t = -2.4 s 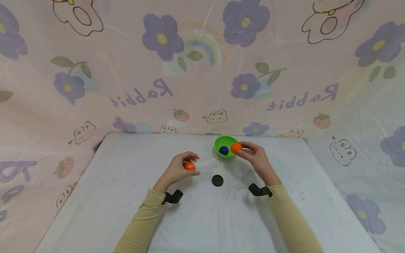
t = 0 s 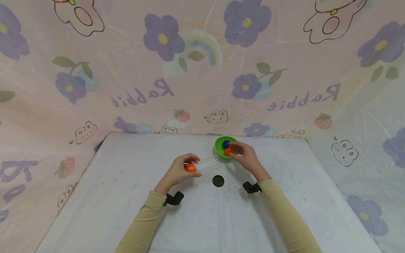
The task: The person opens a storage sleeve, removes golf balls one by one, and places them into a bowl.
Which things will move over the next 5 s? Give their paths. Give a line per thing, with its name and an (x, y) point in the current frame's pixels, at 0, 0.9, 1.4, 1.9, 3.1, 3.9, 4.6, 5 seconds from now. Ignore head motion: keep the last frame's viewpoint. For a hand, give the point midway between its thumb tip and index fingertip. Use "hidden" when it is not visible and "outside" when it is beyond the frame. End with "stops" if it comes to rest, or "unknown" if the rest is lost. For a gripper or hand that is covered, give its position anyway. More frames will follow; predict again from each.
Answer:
orange golf ball: (190, 168) (193, 166) (194, 166) (195, 167) (196, 166) (215, 168) (224, 168) (225, 167)
right hand: (231, 150) (232, 154) (227, 162) (226, 165) (226, 168) stops

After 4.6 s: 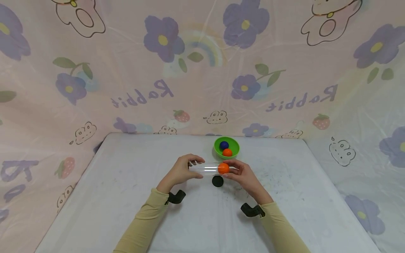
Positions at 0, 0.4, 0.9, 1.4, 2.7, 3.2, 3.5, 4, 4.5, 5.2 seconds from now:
orange golf ball: (223, 168) (224, 167) (229, 162) (233, 152) (231, 148) (229, 149) stops
right hand: (225, 169) (226, 168) (230, 163) (234, 153) (232, 148) (230, 149) (229, 151) stops

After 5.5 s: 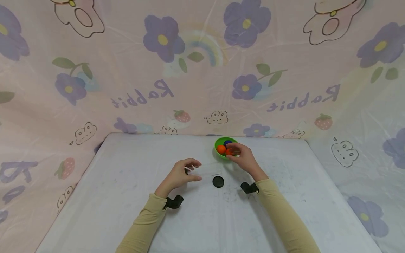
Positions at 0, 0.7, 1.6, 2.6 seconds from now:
clear plastic storage tube: (204, 169) (203, 166) (203, 161) (204, 162)
left hand: (203, 173) (203, 170) (206, 163) (207, 166)
right hand: (229, 152) (234, 153) (236, 156) (238, 160)

